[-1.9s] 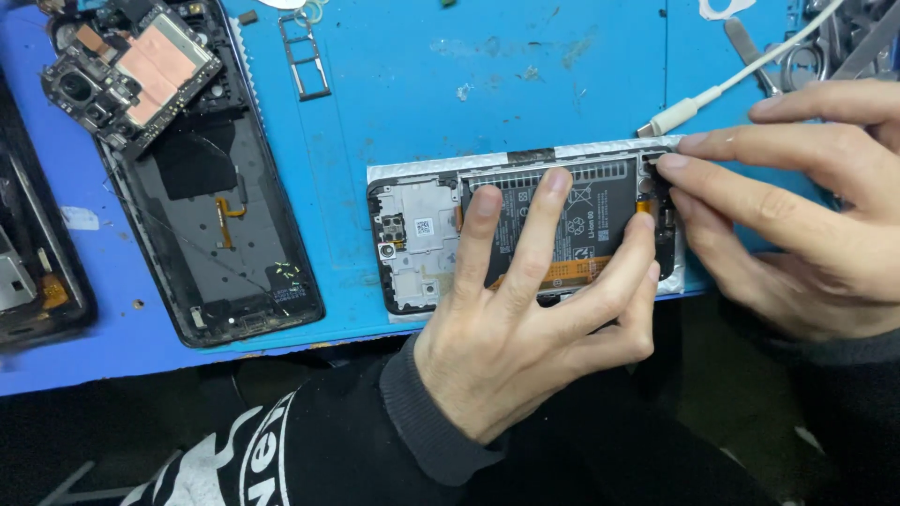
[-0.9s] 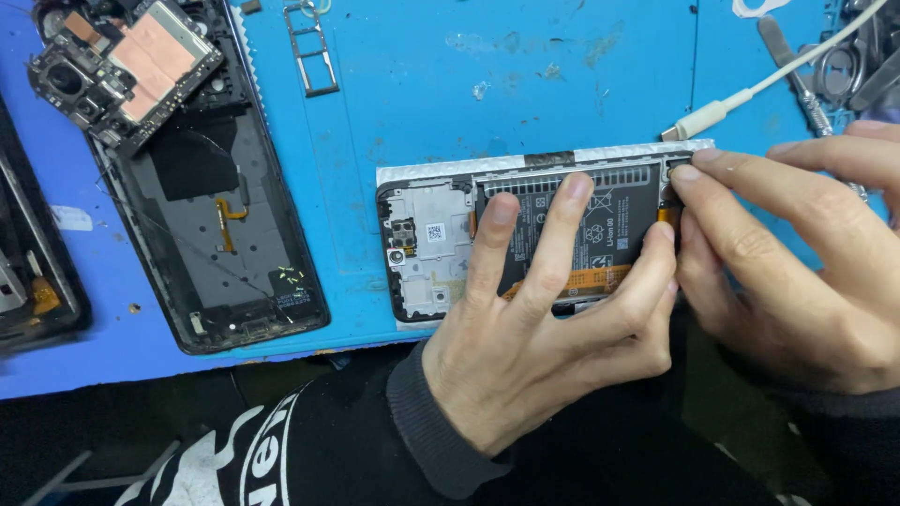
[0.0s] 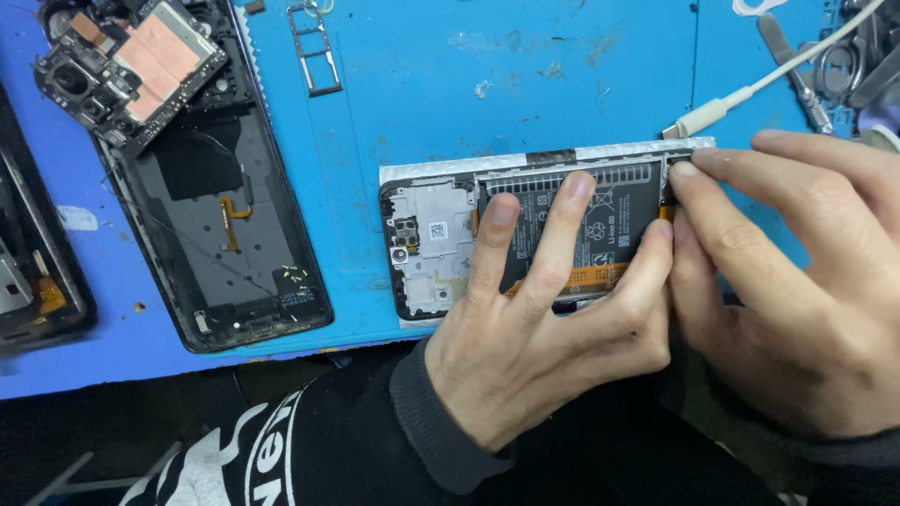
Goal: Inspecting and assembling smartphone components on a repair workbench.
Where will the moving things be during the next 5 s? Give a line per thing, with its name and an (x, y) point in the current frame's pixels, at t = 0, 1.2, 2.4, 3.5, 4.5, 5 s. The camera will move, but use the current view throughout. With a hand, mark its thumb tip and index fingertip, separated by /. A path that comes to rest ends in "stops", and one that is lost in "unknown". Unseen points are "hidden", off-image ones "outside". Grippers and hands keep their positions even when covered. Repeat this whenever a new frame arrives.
left hand: (627, 305)/(637, 280) (645, 307)/(643, 291) (638, 300)/(646, 291) (647, 306)/(646, 289) (648, 302)/(642, 285) (654, 299)/(646, 284)
right hand: (702, 214)/(681, 177) (742, 199)/(678, 183) (759, 246)/(706, 203) (718, 225)/(678, 182) (707, 241)/(681, 179) (709, 246)/(692, 178)

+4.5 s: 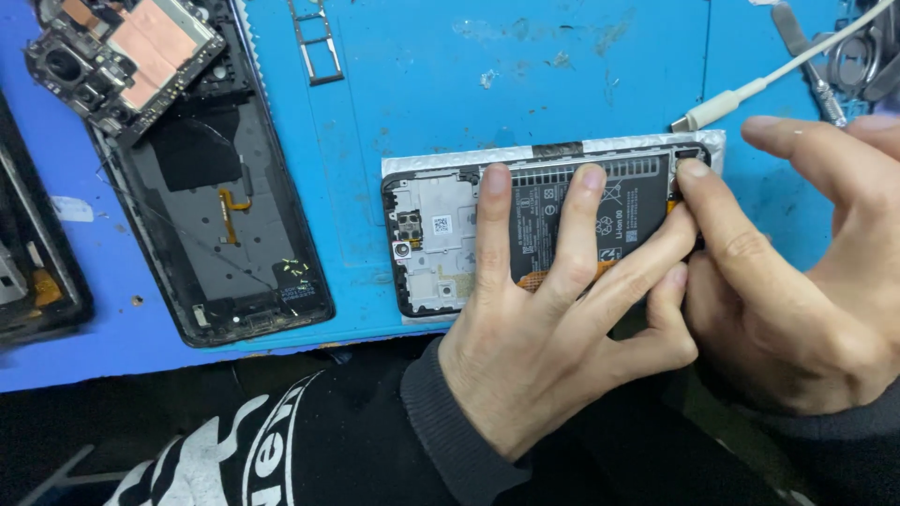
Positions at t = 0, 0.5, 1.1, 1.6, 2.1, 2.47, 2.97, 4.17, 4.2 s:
left hand: (655, 299)/(649, 281) (661, 295)/(653, 280) (659, 301)/(658, 279) (663, 303)/(661, 275) (655, 311)/(665, 277) (643, 319)/(671, 282) (620, 320)/(665, 283) (620, 331)/(672, 290) (622, 328)/(671, 289)
right hand: (715, 237)/(689, 174) (717, 243)/(700, 172) (777, 243)/(728, 175) (770, 232)/(714, 175) (730, 231)/(712, 172) (758, 212)/(718, 178) unknown

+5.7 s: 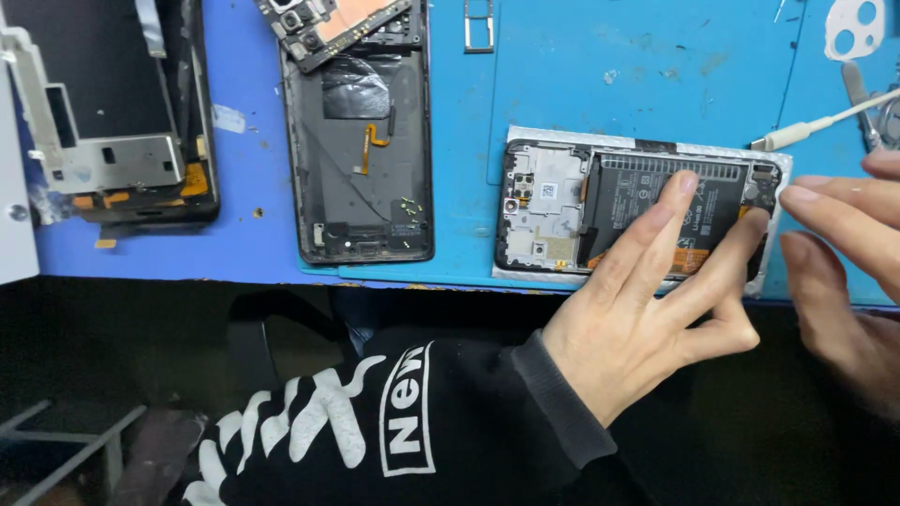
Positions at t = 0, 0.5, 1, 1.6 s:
left hand: (688, 303)/(697, 286) (695, 306)/(707, 294) (694, 317)/(719, 294) (689, 294)/(705, 270)
right hand: (795, 249)/(799, 209) (855, 236)/(851, 208) (853, 294)/outside (811, 268)/(783, 237)

